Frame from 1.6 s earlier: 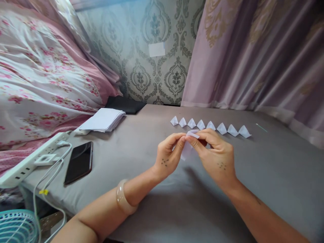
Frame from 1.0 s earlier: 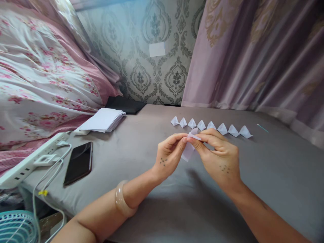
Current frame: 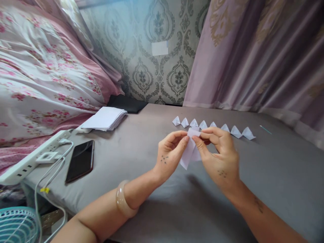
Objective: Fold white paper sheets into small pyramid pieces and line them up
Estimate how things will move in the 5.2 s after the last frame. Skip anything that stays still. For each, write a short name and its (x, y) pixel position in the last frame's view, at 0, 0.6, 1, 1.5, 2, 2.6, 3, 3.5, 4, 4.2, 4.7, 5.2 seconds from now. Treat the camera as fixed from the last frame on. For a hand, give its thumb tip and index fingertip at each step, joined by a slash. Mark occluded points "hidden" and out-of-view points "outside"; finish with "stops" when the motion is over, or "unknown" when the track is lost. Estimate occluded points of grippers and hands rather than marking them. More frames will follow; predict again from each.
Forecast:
white paper being folded: (191, 148) (190, 151) (189, 152) (189, 153) (190, 154) (189, 154) (184, 155) (187, 151) stops
left hand: (189, 139)/(190, 136) (191, 140)/(190, 133) (190, 141)/(190, 130) (192, 142)/(193, 132) (192, 144)/(195, 134) (193, 138)/(194, 135) (189, 135)/(191, 135) (184, 131)/(185, 131) (187, 134)/(186, 135) (187, 135)/(185, 136) stops
right hand: (196, 139)/(202, 131) (195, 140)/(189, 133) (195, 138)/(190, 134) (195, 140)/(192, 135) (196, 139)/(192, 139) (193, 138)/(189, 138) (189, 140)/(187, 143) (185, 140)/(187, 133) (187, 140)/(187, 131) (186, 140)/(186, 131) (186, 142)/(182, 133) (189, 144)/(181, 131)

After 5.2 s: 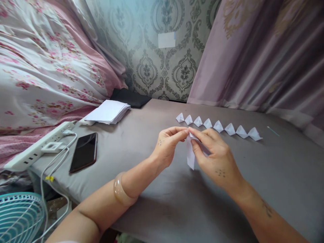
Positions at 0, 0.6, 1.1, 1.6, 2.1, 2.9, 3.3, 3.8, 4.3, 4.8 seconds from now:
white paper being folded: (192, 150) (192, 155) (194, 156) (199, 163) (197, 162) (195, 130) (202, 138) (198, 143) (191, 148) (191, 148)
left hand: (191, 132)/(191, 132) (193, 132)/(192, 131) (194, 134)/(192, 134) (196, 140)/(192, 141) (193, 138)/(191, 141) (194, 139)/(194, 142) (200, 147)/(200, 148) (195, 137)/(194, 132) (187, 130)/(185, 131) (192, 134)/(190, 131)
right hand: (195, 141)/(188, 127) (199, 142)/(187, 130) (194, 136)/(191, 136) (194, 143)/(192, 144) (193, 144)/(192, 145) (215, 122)/(211, 126) (203, 131)/(211, 125) (197, 133)/(201, 139) (192, 138)/(194, 130) (192, 140)/(190, 130)

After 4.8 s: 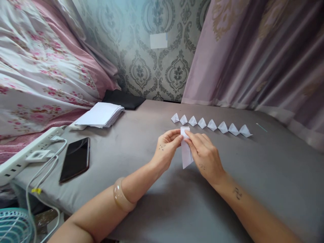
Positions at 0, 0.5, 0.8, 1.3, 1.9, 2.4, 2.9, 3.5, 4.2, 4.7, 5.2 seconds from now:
white paper being folded: (186, 148) (185, 150) (186, 150) (185, 149) (187, 152) (187, 154) (187, 157) (185, 152) (185, 153) (180, 153) (179, 156)
right hand: (187, 141)/(185, 131) (188, 139)/(184, 132) (188, 137)/(186, 130) (188, 139)/(184, 130) (190, 137)/(188, 132) (189, 136)/(187, 134) (187, 137)/(187, 138) (184, 138)/(186, 133) (185, 138)/(183, 131) (186, 141)/(181, 131) (189, 143)/(184, 130)

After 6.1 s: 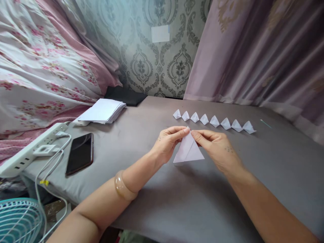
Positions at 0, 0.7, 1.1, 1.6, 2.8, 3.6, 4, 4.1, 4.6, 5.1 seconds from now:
white paper being folded: (189, 148) (199, 156) (200, 161) (198, 149) (185, 139) (183, 140) (183, 140) (182, 140) (182, 138) (182, 143)
left hand: (190, 129)/(188, 130) (190, 141)/(191, 141) (186, 141)/(189, 141) (188, 130)/(189, 134) (183, 138)/(185, 137) (185, 139)/(186, 136) (178, 142)/(186, 134) (179, 138)/(185, 135) (178, 132)/(180, 133) (183, 135)/(183, 137)
right hand: (190, 133)/(186, 133) (194, 141)/(191, 143) (194, 142)/(191, 145) (198, 133)/(196, 134) (189, 140)/(190, 132) (192, 141)/(187, 128) (194, 144)/(184, 128) (195, 145)/(184, 129) (192, 135)/(186, 138) (186, 138)/(184, 140)

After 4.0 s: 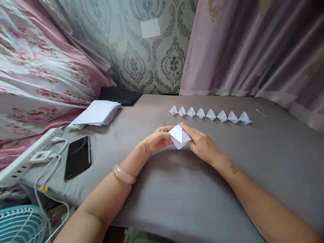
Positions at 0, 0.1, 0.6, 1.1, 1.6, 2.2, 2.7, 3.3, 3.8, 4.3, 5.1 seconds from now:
white paper being folded: (179, 136) (179, 136) (179, 134) (179, 138) (174, 141) (179, 138) (177, 142) (176, 144) stops
left hand: (174, 138)/(182, 129) (175, 134)/(181, 130) (175, 128)/(176, 129) (179, 130)/(179, 133) (177, 129)/(175, 132) (176, 132)/(175, 135) (171, 135)/(171, 139) (168, 139)/(169, 138) (163, 141)/(168, 144) (170, 144)/(177, 145) (158, 140)/(166, 143)
right hand: (191, 139)/(180, 124) (191, 139)/(180, 125) (188, 130)/(182, 133) (182, 133)/(180, 136) (178, 135)/(175, 137) (181, 134)/(180, 136) (183, 139)/(182, 141) (182, 141)/(180, 138) (184, 143)/(175, 136) stops

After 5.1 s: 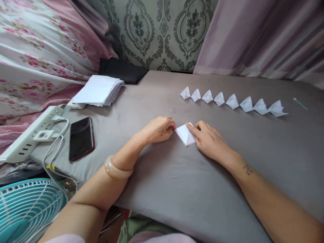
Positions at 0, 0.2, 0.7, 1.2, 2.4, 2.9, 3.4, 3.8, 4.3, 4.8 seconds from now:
left hand: (167, 128)/(175, 133) (164, 128)/(170, 135) (170, 129)/(177, 136) (170, 132)/(176, 137) (175, 135)/(189, 134) (177, 138)/(184, 138) (172, 133)/(185, 131) (172, 135)/(180, 137) (189, 128)/(191, 127) (184, 141)/(186, 136)
right hand: (196, 134)/(186, 126) (196, 134)/(185, 127) (196, 134)/(183, 126) (197, 134)/(188, 124) (198, 134)/(187, 127) (198, 134)/(189, 128) (197, 142)/(185, 133) (198, 144)/(186, 135) (198, 143)/(190, 139) (197, 143)/(190, 136)

